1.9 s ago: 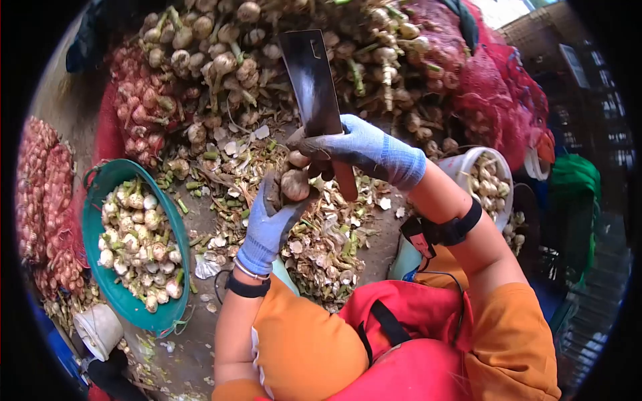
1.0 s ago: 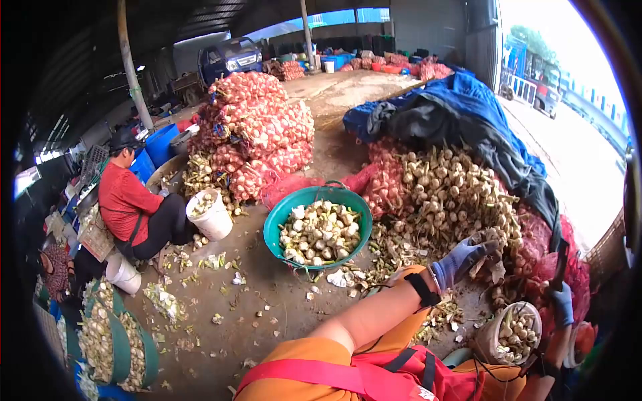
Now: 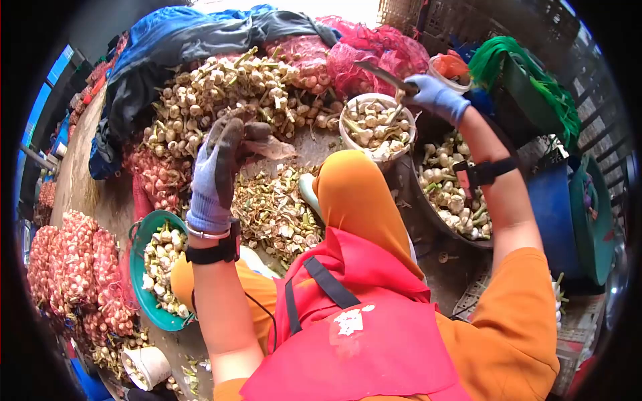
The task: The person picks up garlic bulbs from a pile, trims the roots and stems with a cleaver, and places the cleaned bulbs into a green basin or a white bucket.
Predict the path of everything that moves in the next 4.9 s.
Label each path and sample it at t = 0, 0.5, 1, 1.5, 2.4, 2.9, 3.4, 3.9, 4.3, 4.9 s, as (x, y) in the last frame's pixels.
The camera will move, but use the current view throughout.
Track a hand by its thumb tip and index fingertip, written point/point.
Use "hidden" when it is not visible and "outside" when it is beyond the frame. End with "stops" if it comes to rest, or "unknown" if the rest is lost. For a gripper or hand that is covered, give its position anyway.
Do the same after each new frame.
steel cleaver: (381, 74) (269, 105) (256, 132) (253, 174) (271, 172) (263, 170) (256, 188) (261, 155) (258, 139) (262, 161)
garlic bulb: hidden hidden (278, 118) (257, 177) (257, 184) (262, 184) (255, 180) (262, 177) (194, 188) hidden
left hand: (225, 123)/(249, 115) (257, 181)/(256, 178) (256, 184)/(259, 186) (263, 180)/(254, 178) (250, 181)/(249, 179) (263, 182)/(261, 182) (259, 180)/(253, 181) (266, 183)/(253, 175) (197, 190)/(203, 180) (263, 180)/(255, 178)
right hand: (400, 99)/(402, 94) (284, 118)/(283, 115) (271, 136)/(271, 131) (269, 164)/(266, 158) (279, 171)/(280, 168) (271, 178)/(274, 181) (273, 175)/(270, 170) (268, 169)/(270, 173) (276, 139)/(277, 137) (270, 171)/(274, 170)

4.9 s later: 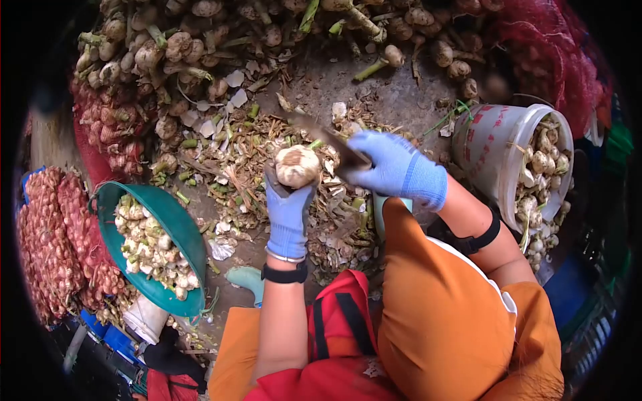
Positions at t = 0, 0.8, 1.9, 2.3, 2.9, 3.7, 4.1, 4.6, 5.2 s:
steel cleaver: (323, 137) (352, 114) (301, 173) (301, 191) (293, 176) (308, 66) (305, 182) (284, 205) (281, 137)
garlic bulb: (298, 166) (301, 210) hidden hidden hidden hidden hidden hidden hidden
garlic bulb: (393, 56) (393, 56) (297, 157) (296, 172) (285, 160) (124, 287) hidden hidden hidden
garlic bulb: hidden hidden hidden hidden hidden hidden (274, 154) (283, 175) (293, 185)
left hand: (316, 177)/(292, 152) (311, 212)/(288, 169) (314, 182)/(288, 153) (318, 197)/(289, 166) (316, 183)/(285, 153) (167, 208)/(179, 176) (284, 164)/(286, 152) (311, 193)/(274, 167) (290, 172)/(281, 155)
right hand: (345, 186)/(348, 169) (348, 133)/(347, 128) (334, 166)/(337, 148) (345, 163)/(339, 146) (338, 153)/(334, 139) (343, 74)/(343, 66) (320, 187)/(323, 174) (332, 175)/(325, 157) (310, 158)/(311, 149)

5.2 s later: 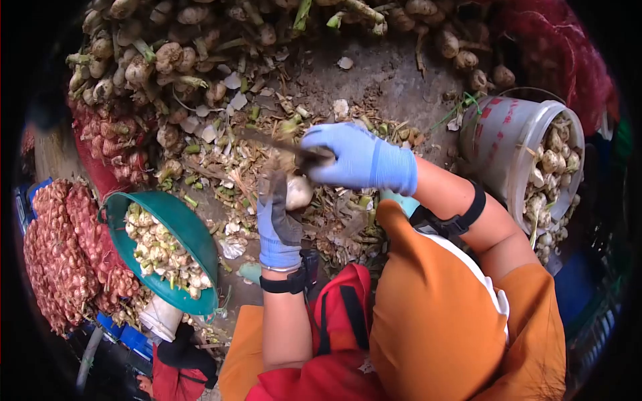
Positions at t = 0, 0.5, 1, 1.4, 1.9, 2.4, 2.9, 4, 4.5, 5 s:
steel cleaver: (281, 146) (296, 46) (323, 156) (302, 199) (290, 162) (268, 123) (277, 218) (266, 56) (319, 208) (281, 215)
garlic bulb: hidden hidden (289, 168) (295, 182) (294, 194) hidden hidden hidden hidden hidden
garlic bulb: outside outside outside outside outside (284, 93) (273, 175) (129, 290) hidden hidden
garlic bulb: hidden hidden hidden hidden hidden hidden hidden hidden (274, 149) (281, 179)
left hand: (292, 181)/(283, 162) (188, 191)/(212, 157) (305, 175)/(292, 160) (317, 205)/(292, 180) (280, 183)/(280, 172) (238, 169)/(256, 151) (284, 187)/(262, 162) (154, 250)/(148, 227) (284, 162)/(288, 147) (302, 198)/(256, 171)
right hand: (312, 167)/(312, 156) (335, 53)/(332, 43) (337, 183)/(338, 169) (346, 166)/(340, 150) (332, 163)/(325, 150) (304, 141)/(304, 130) (323, 184)/(312, 166) (318, 64)/(314, 50) (326, 207)/(325, 193) (328, 181)/(315, 159)

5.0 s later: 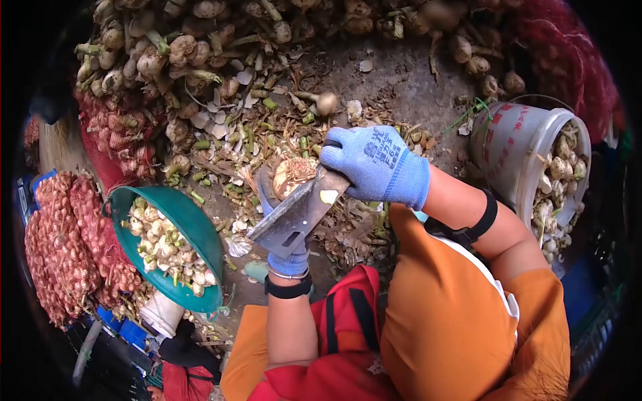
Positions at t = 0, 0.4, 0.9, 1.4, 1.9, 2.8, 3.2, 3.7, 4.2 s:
steel cleaver: (295, 214) (331, 99) (348, 112) (311, 110) (296, 211) (318, 121) (316, 75) (299, 213) (330, 145)
garlic bulb: (295, 177) (308, 194) (193, 259) hidden hidden hidden hidden hidden hidden
garlic bulb: (327, 103) (327, 103) (327, 103) (301, 177) (299, 188) (239, 186) hidden hidden hidden
garlic bulb: hidden (374, 47) (374, 47) (374, 47) (374, 47) (374, 47) (354, 49) (299, 174) (290, 195)
left hand: (316, 198)/(269, 168) (339, 223)/(291, 167) (181, 234)/(190, 209) (322, 191)/(297, 162) (330, 205)/(292, 174) (247, 181)/(240, 169) (219, 185)/(252, 159) (324, 194)/(300, 163) (319, 211)/(281, 176)
right hand: (343, 181)/(331, 158) (349, 136)/(350, 129) (357, 130)/(355, 117) (321, 163)/(331, 164) (341, 176)/(336, 162) (329, 133)/(327, 122) (333, 91)/(336, 84) (341, 182)/(333, 162) (345, 144)/(343, 135)

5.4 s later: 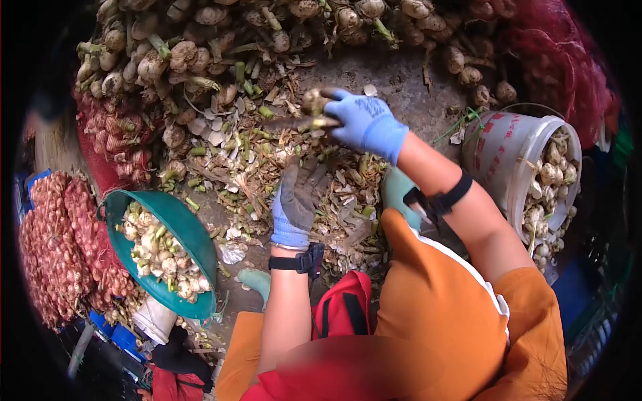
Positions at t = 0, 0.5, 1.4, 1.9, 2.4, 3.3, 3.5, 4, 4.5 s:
steel cleaver: (299, 123) (279, 100) (287, 238) (305, 113) (330, 72) (292, 234) (288, 231) (295, 219) (279, 183)
garlic bulb: (315, 101) (301, 99) (281, 198) (304, 189) (153, 256) hidden hidden hidden hidden
garlic bulb: hidden hidden hidden hidden hidden (293, 190) (289, 194) (290, 199) (299, 204)
left hand: (287, 170)/(302, 157) (288, 184)/(300, 171) (303, 213)/(263, 190) (325, 206)/(285, 172) (154, 251)/(161, 222) (311, 213)/(278, 186) (310, 215)/(270, 187) (317, 222)/(279, 187) (280, 201)/(274, 183)
right hand: (329, 130)/(328, 119) (306, 118)/(303, 105) (329, 201)/(319, 184) (319, 169)/(322, 167) (369, 90)/(368, 81) (338, 199)/(328, 181) (336, 199)/(326, 182) (341, 175)/(335, 162) (325, 172)/(323, 162)

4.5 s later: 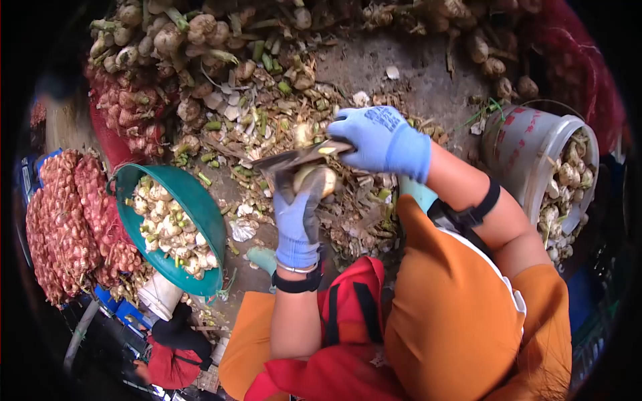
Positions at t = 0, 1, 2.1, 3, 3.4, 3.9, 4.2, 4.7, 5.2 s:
steel cleaver: (296, 157) (301, 190) (336, 30) (330, 61) (313, 209) (363, 83) (305, 171) (314, 114) (366, 35)
garlic bulb: hidden hidden hidden (329, 127) (310, 167) (340, 200) (311, 158) (330, 173) hidden
left hand: (296, 176)/(290, 158) (317, 174)/(285, 151) (217, 166)/(243, 140) (337, 169)/(301, 143) (332, 191)/(298, 158) (360, 217)/(311, 163) (346, 180)/(307, 150) (331, 181)/(317, 155) (182, 197)/(200, 164)
right hand: (344, 149)/(342, 139) (347, 163)/(341, 144) (374, 41)/(372, 29) (344, 111)/(350, 107) (355, 172)/(349, 151) (375, 119)/(374, 115) (347, 162)/(347, 147) (344, 151)/(341, 142) (416, 46)/(416, 35)

